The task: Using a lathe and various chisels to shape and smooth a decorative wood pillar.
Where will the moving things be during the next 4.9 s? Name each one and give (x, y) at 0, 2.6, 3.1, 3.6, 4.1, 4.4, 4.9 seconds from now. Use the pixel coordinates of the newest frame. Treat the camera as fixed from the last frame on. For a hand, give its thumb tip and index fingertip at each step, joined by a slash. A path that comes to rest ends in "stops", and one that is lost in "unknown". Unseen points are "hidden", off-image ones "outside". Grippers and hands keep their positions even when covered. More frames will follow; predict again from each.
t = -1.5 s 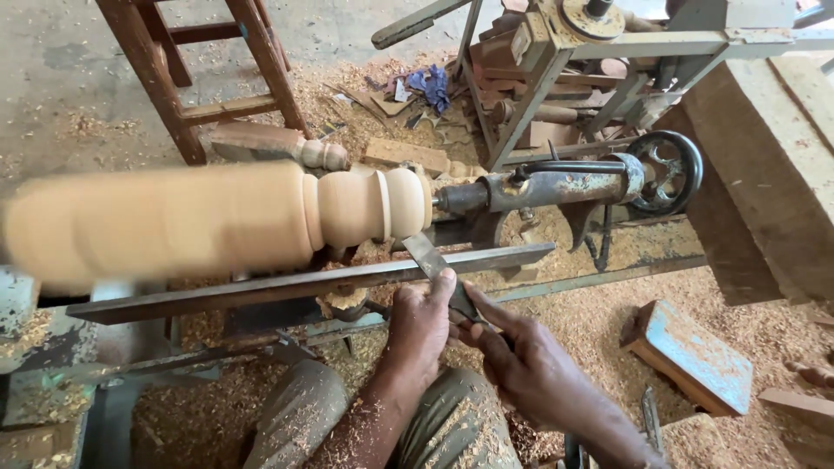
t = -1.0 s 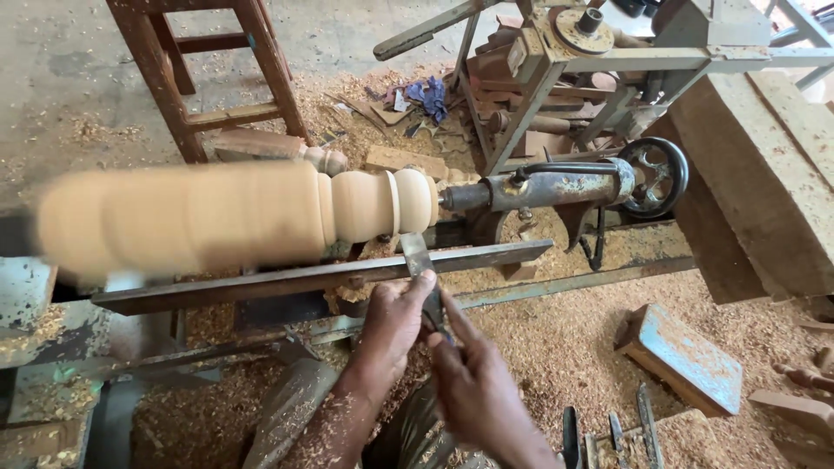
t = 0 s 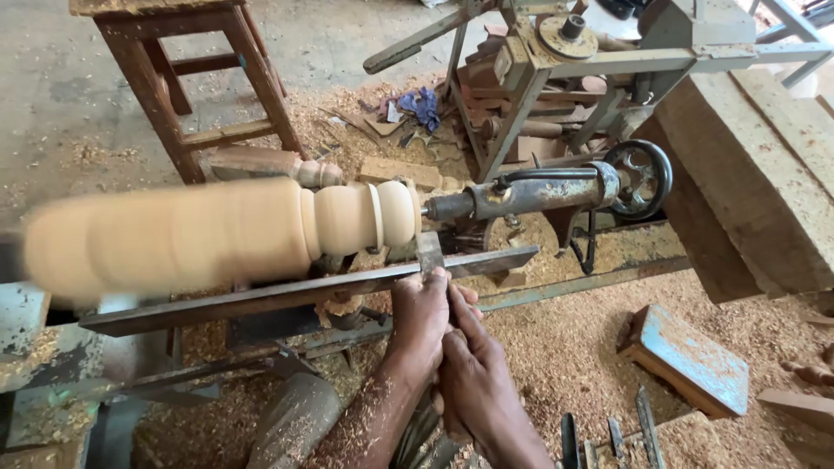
wide flat chisel with black handle: (440, 300) outside outside outside (551, 441) (355, 435) (374, 375)
left hand: (438, 268)/(454, 282) (446, 268)/(435, 259) outside outside outside/(450, 463) (344, 330)/(364, 336) (349, 293)/(364, 310)
right hand: (451, 332)/(451, 288) outside outside unknown

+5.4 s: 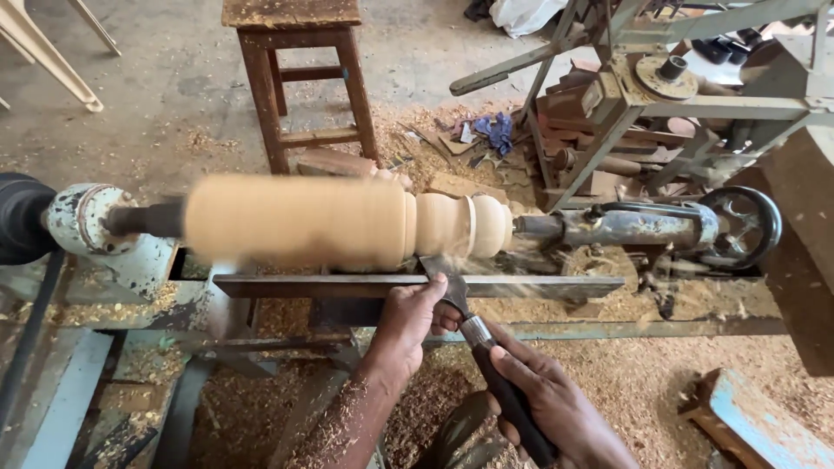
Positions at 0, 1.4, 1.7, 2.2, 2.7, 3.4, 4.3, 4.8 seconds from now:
wide flat chisel with black handle: (478, 336) (498, 329) (500, 325) (501, 324) (481, 339) (436, 352) (366, 332) (380, 343)
left hand: (442, 276)/(451, 296) (454, 281)/(463, 294) (453, 279)/(465, 296) (468, 280)/(494, 289) (459, 282)/(480, 296) (443, 282)/(460, 299) (406, 284)/(418, 307) (422, 281)/(428, 305)
right hand: (497, 346)/(484, 324) (527, 336)/(509, 320) (526, 332)/(508, 312) (520, 335)/(504, 315) (490, 349)/(483, 318) (434, 364)/(449, 324) (354, 342)/(399, 313) (372, 356)/(403, 320)

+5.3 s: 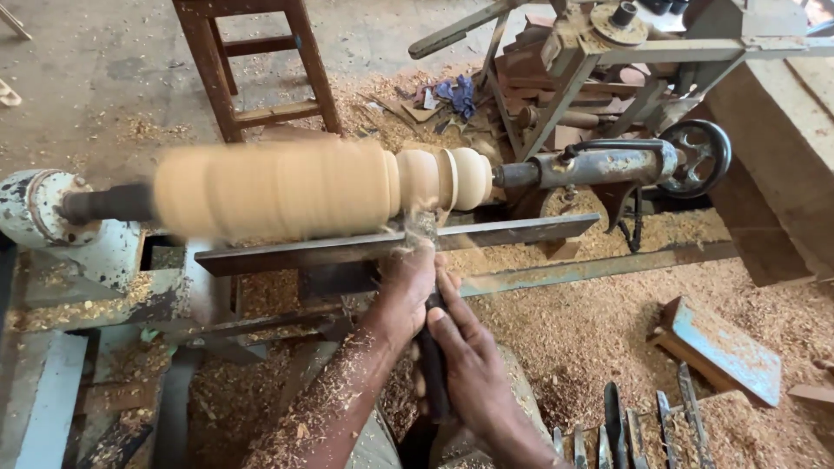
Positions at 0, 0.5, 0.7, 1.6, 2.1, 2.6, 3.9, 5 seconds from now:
wide flat chisel with black handle: (429, 300) (466, 291) (440, 293) (493, 274) (499, 264) (498, 267) (438, 293) (462, 291)
left hand: (427, 242)/(440, 257) (443, 243)/(453, 257) (421, 236)/(435, 256) (448, 233)/(455, 245) (449, 230)/(457, 242) (450, 232)/(457, 245) (416, 236)/(436, 247) (411, 239)/(431, 244)
right hand: (441, 314)/(445, 269) (476, 316)/(474, 277) (445, 319)/(454, 283) (519, 289)/(496, 262) (525, 273)/(499, 253) (519, 278)/(499, 254) (442, 320)/(445, 283) (464, 319)/(465, 270)

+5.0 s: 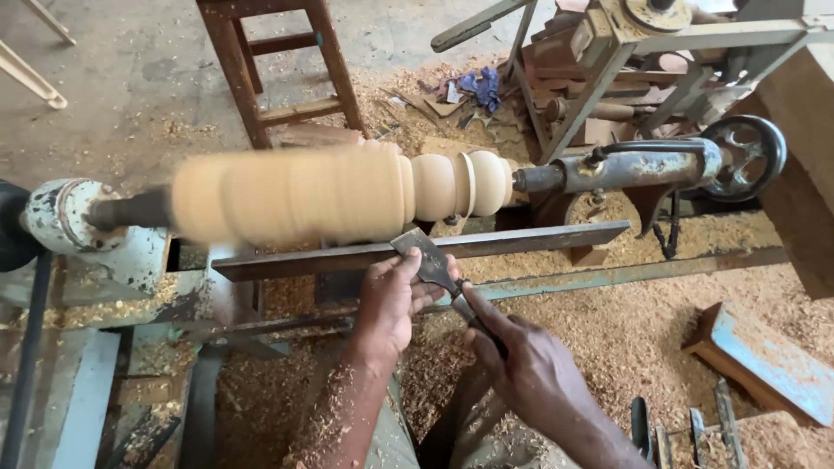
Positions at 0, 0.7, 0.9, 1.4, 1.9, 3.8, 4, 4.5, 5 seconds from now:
wide flat chisel with black handle: (467, 307) (469, 263) (470, 249) (464, 222) (466, 234) outside outside outside hidden
long narrow flat steel chisel: (697, 438) (697, 438) (697, 438) (697, 438) (697, 438) (697, 438) (697, 438) outside outside
left hand: (415, 249)/(437, 253) (406, 241)/(420, 249) (406, 238)/(421, 245) (404, 233)/(415, 243) (404, 235)/(410, 241) unknown
right hand: (470, 336)/(472, 282) (480, 286)/(462, 244) (484, 276)/(458, 234) (490, 244)/(465, 220) (488, 256)/(464, 227) outside outside (738, 457)/(740, 462) outside/(612, 420)

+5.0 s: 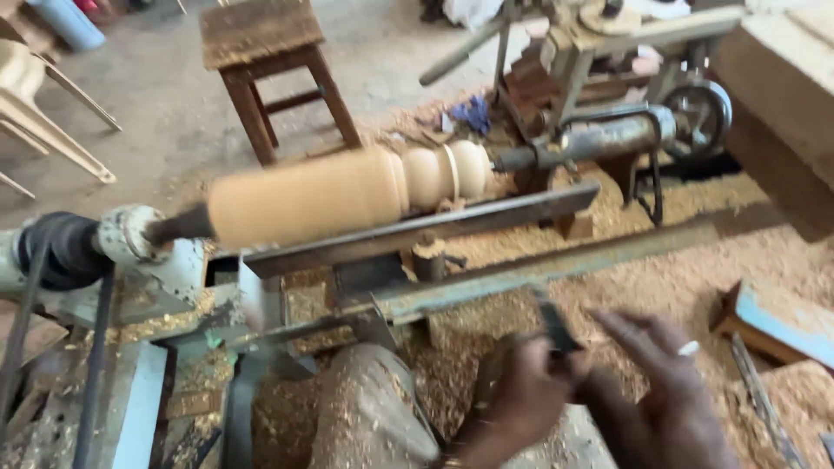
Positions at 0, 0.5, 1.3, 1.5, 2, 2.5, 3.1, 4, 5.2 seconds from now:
long narrow flat steel chisel: (580, 371) (491, 281) (502, 236) (504, 242) (489, 260) (473, 265) (448, 286) (485, 270) (404, 254)
left hand: (584, 354)/(580, 357) (434, 217)/(453, 235) (437, 196)/(452, 212) (437, 198)/(450, 216) (436, 201)/(444, 216) (437, 201)/(442, 218) (429, 203)/(429, 217) (433, 205)/(440, 220) (434, 212)/(431, 247)
right hand: (580, 379)/(588, 331) (536, 338)/(541, 304) (566, 276)/(554, 257) (554, 285)/(543, 262) (528, 313)/(523, 292) (508, 330)/(506, 298) (458, 348)/(476, 309) (528, 308)/(518, 302) unknown

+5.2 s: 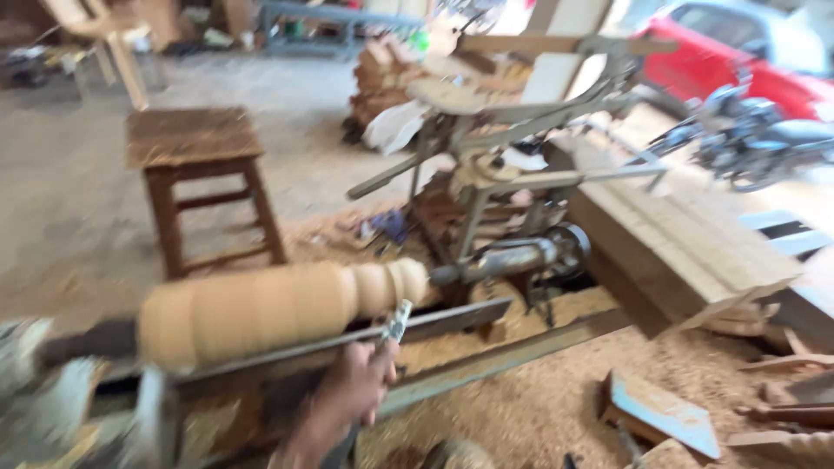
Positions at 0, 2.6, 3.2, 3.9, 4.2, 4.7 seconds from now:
long narrow flat steel chisel: (365, 397) outside (516, 432) (519, 426) (519, 433) (470, 450)
left hand: (392, 350)/(388, 386) (530, 432)/(557, 455) (464, 327)/(488, 344) (464, 322)/(487, 340) (464, 321)/(489, 340) (430, 321)/(444, 335)

